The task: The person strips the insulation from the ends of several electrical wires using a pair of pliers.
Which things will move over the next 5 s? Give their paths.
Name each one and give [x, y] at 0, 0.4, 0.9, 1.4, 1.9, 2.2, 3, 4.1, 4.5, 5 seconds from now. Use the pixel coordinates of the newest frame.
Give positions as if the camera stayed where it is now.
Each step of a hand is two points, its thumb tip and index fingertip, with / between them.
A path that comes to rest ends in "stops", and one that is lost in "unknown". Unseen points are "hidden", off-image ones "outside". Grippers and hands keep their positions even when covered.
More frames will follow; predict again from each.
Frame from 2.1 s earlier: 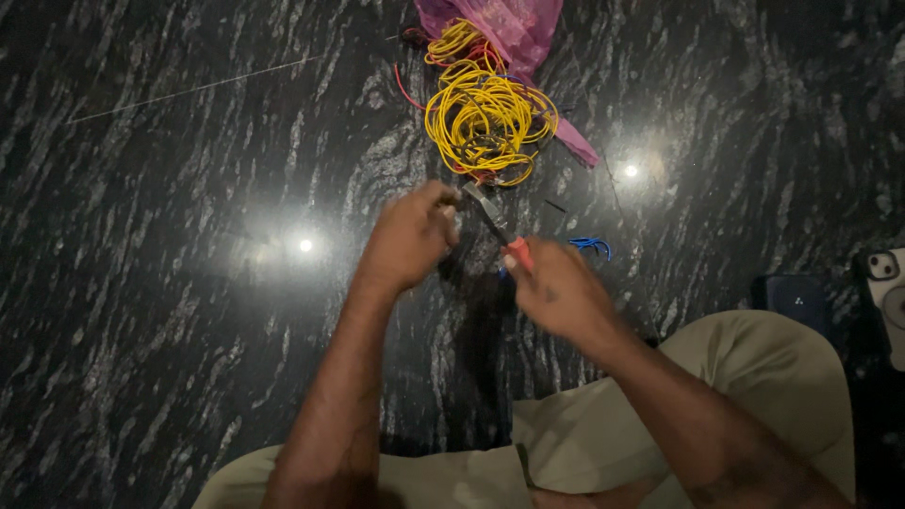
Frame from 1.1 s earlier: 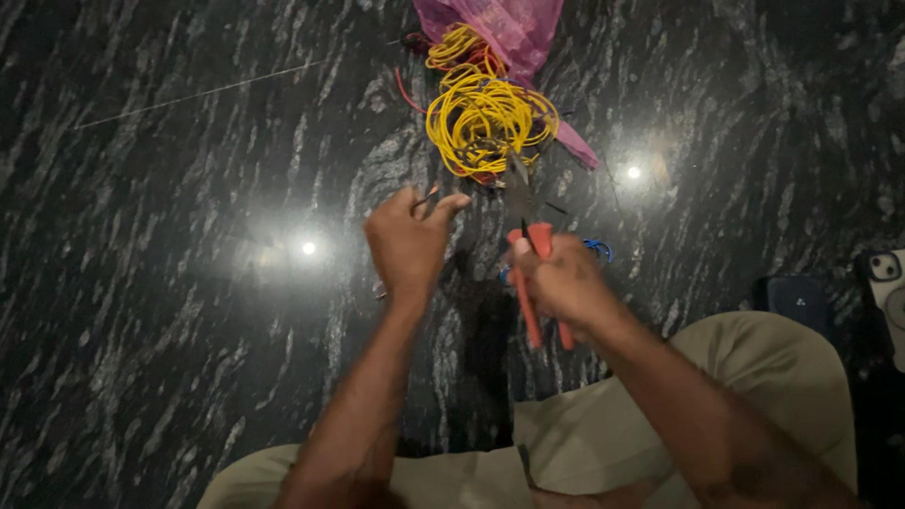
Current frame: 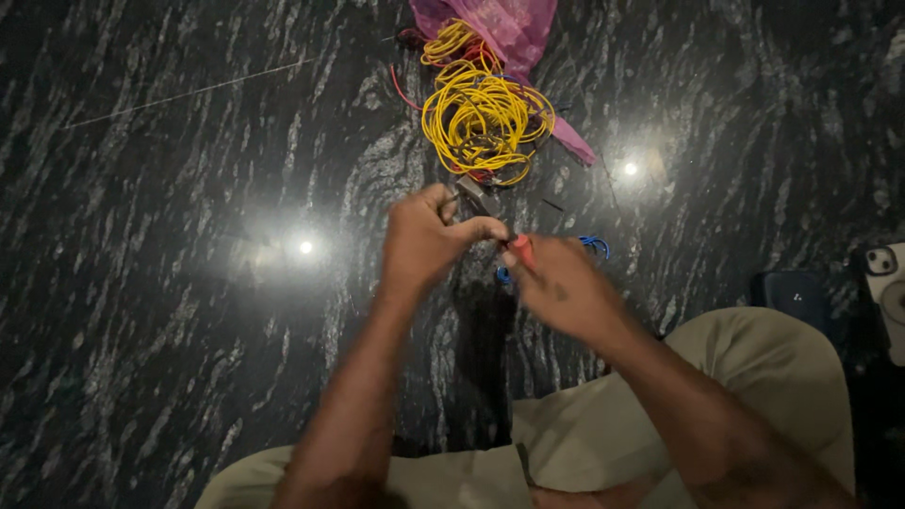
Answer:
red-handled pliers: [515, 245] [513, 244] [516, 261] [506, 249] [511, 244] [517, 242] [517, 239] [524, 264] [509, 288] [513, 272]
short black wire with copper end: [450, 199] [450, 198] [443, 193] [459, 189] [461, 193] [463, 189] [460, 186] [464, 209] [466, 220] [467, 226]
left hand: [500, 228]/[442, 229] [504, 221]/[441, 228] [498, 205]/[433, 224] [448, 190]/[453, 216] [452, 192]/[464, 216] [451, 192]/[463, 217] [449, 189]/[460, 217] [505, 232]/[450, 238] [470, 214]/[455, 236] [492, 212]/[464, 246]
right hand: [504, 257]/[517, 262] [502, 256]/[514, 261] [503, 258]/[503, 291] [500, 266]/[506, 284] [504, 261]/[513, 269] [511, 256]/[513, 270] [509, 253]/[526, 259] [505, 267]/[525, 302] [490, 264]/[487, 295] [499, 246]/[490, 281]

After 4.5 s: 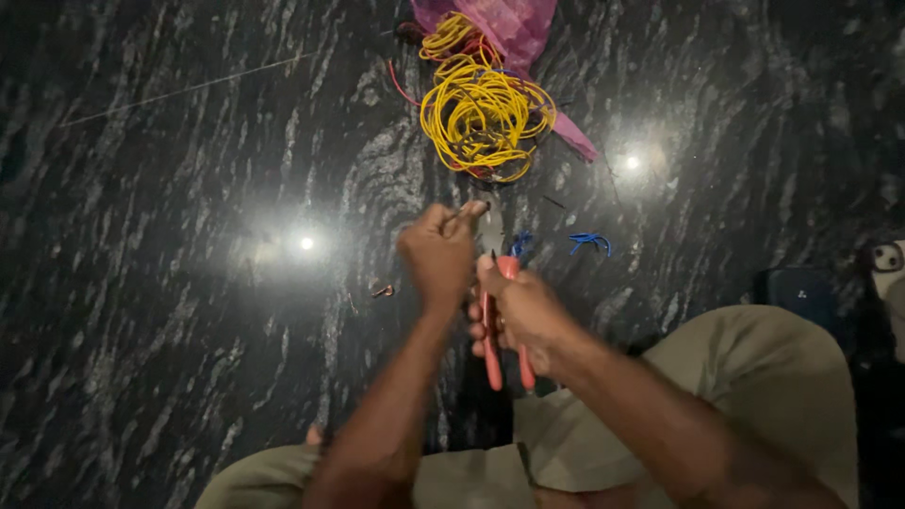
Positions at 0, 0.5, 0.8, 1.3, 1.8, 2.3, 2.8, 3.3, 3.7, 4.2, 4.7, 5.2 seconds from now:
red-handled pliers: [501, 283] [504, 266] [510, 254] [647, 161] [517, 255] [498, 266] [529, 250] [489, 245] [496, 224] [496, 220] [496, 221] [520, 196]
short black wire with copper end: [457, 215] [457, 221] [464, 225] [449, 246] [356, 219] [392, 192] [405, 195] [408, 192] [423, 200] [428, 201] [426, 201] [447, 215]
left hand: [461, 208]/[446, 231] [483, 206]/[454, 241] [501, 214]/[465, 250] [470, 243]/[456, 275] [403, 221]/[366, 243] [391, 195]/[411, 213] [399, 202]/[418, 216] [401, 210]/[419, 218] [419, 213]/[435, 223] [424, 216]/[438, 226] [421, 216]/[437, 225] [442, 217]/[461, 225]
right hand: [481, 259]/[478, 290] [490, 241]/[482, 275] [496, 231]/[487, 267] [622, 154]/[625, 157] [492, 249]/[501, 278] [495, 278]/[500, 292] [507, 246]/[517, 267] [491, 282]/[490, 295] [500, 251]/[495, 257] [498, 250]/[500, 255] [497, 253]/[488, 233] [504, 235]/[497, 212]

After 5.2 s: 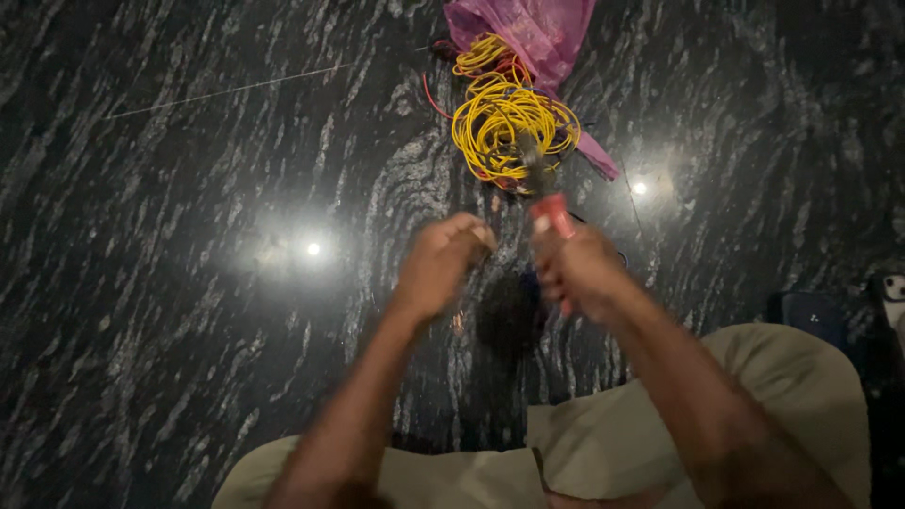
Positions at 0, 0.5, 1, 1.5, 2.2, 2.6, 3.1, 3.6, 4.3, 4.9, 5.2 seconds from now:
red-handled pliers: [549, 212] [593, 211] [546, 280] [551, 243] [546, 234] [542, 224] [609, 186] [611, 203] [538, 256] [540, 238] [540, 229]
short black wire with copper end: [481, 226] [390, 180] [415, 196] [462, 222] [464, 224] [466, 217] [469, 243] [370, 193] [414, 203] [432, 222] [453, 223]
left hand: [477, 227]/[492, 237] [396, 201]/[412, 207] [413, 213]/[429, 220] [450, 233]/[457, 242] [448, 246]/[451, 246] [451, 240]/[455, 245] [453, 260]/[459, 271] [368, 208]/[376, 213] [408, 220]/[414, 225] [431, 236]/[428, 234] [439, 242]/[438, 243]
right hand: [532, 248]/[525, 227] [591, 227]/[605, 253] [547, 302]/[563, 310] [551, 261]/[548, 271] [547, 262]/[550, 251] [539, 253]/[533, 230] [593, 197]/[587, 192] [619, 225]/[607, 209] [558, 275]/[557, 264] [562, 275]/[543, 238] [548, 262]/[534, 230]

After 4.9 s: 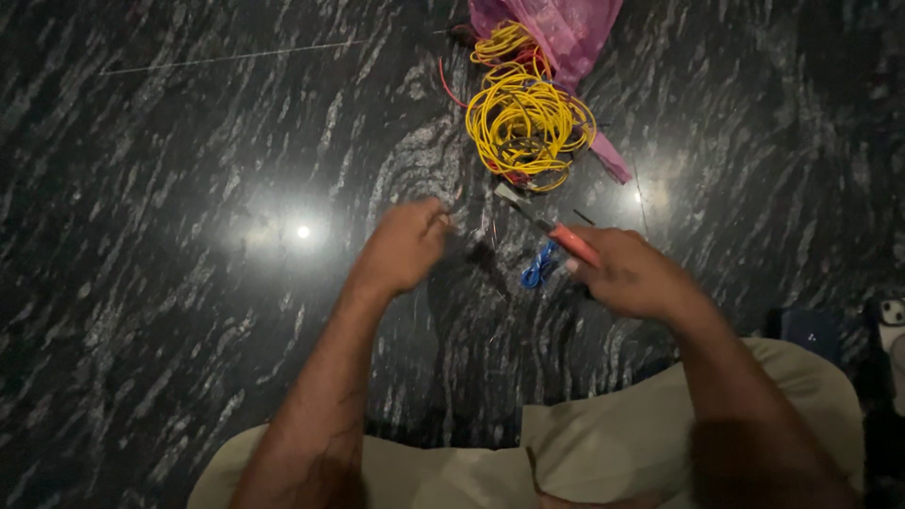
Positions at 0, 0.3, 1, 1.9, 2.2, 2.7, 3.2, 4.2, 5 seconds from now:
red-handled pliers: [557, 233] [559, 224] [566, 216] [598, 249] [604, 259] [560, 261] [573, 236] [552, 218] [547, 222]
short black wire with copper end: [448, 209] [470, 212] [473, 207] [399, 168] [390, 162] [460, 193] [500, 205] [489, 195] [491, 197]
left hand: [446, 223]/[442, 221] [455, 230]/[452, 231] [460, 221]/[454, 225] [402, 177]/[408, 184] [379, 171]/[393, 175] [455, 202]/[464, 211] [494, 210]/[503, 217] [483, 211]/[486, 203] [486, 210]/[490, 211]
right hand: [577, 273]/[559, 234] [564, 258]/[552, 225] [566, 241]/[570, 228] [614, 281]/[623, 272] [625, 281]/[628, 267] [599, 274]/[574, 254] [600, 284]/[576, 242] [569, 251]/[563, 209] [558, 250]/[555, 240]

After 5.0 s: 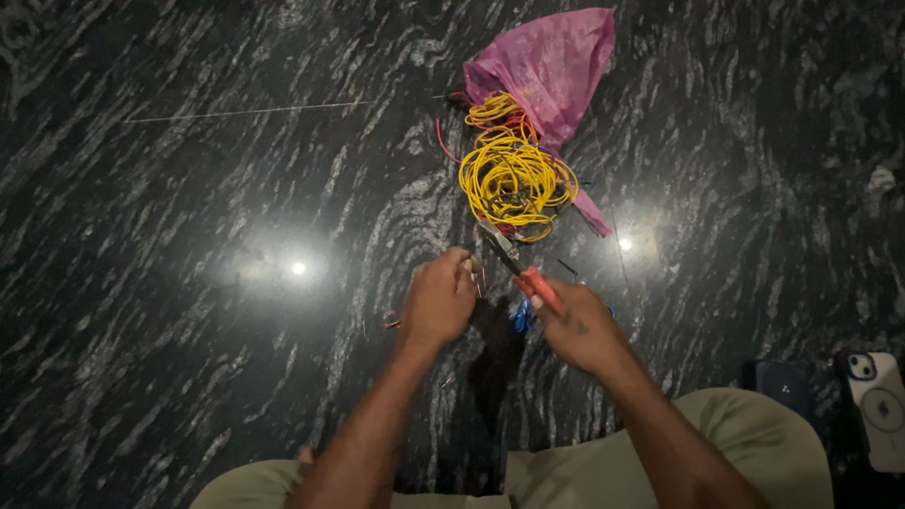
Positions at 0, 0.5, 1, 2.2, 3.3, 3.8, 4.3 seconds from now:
red-handled pliers: [525, 276] [530, 272] [587, 238] [533, 297] [536, 268] [536, 270] [569, 241]
short black wire with copper end: [472, 252] [474, 251] [475, 259] [441, 240] [470, 250] stops
left hand: [468, 263]/[472, 265] [467, 265]/[471, 270] [467, 266]/[471, 271] [437, 246]/[442, 248] [464, 260]/[466, 257] [464, 257]/[468, 254] [468, 260]/[472, 263]
right hand: [535, 302]/[533, 292] [542, 302]/[543, 290] [573, 264]/[580, 267] [568, 324]/[551, 306] [547, 292]/[543, 264] [552, 298]/[558, 286] [572, 269]/[583, 263]

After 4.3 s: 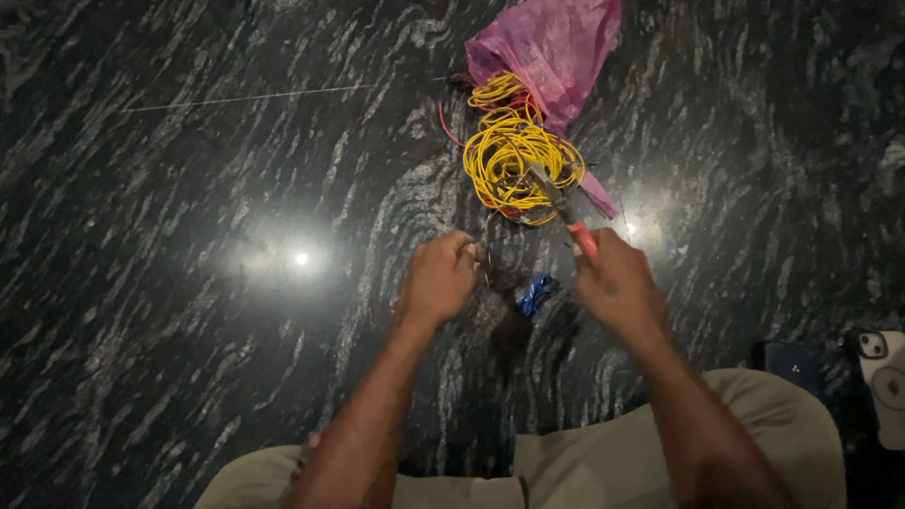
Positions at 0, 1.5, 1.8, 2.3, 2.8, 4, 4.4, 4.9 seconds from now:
red-handled pliers: [573, 226] [568, 261] [545, 271] [534, 280] [540, 261] [534, 251] [541, 247] [566, 235]
short black wire with copper end: [478, 239] [411, 224] [420, 227] [427, 231] [445, 240] [469, 237] [475, 229] [486, 238]
left hand: [470, 247]/[474, 250] [412, 226]/[411, 229] [422, 231]/[424, 234] [427, 235]/[430, 238] [439, 244]/[446, 247] [461, 246]/[465, 243] [468, 243]/[474, 248] [478, 252]/[481, 259]
right hand: [576, 254]/[587, 248] [599, 283]/[578, 264] [584, 292]/[572, 277] [573, 293]/[561, 288] [554, 286]/[546, 262] [544, 274]/[560, 269] [553, 273]/[565, 258] [573, 257]/[586, 256]

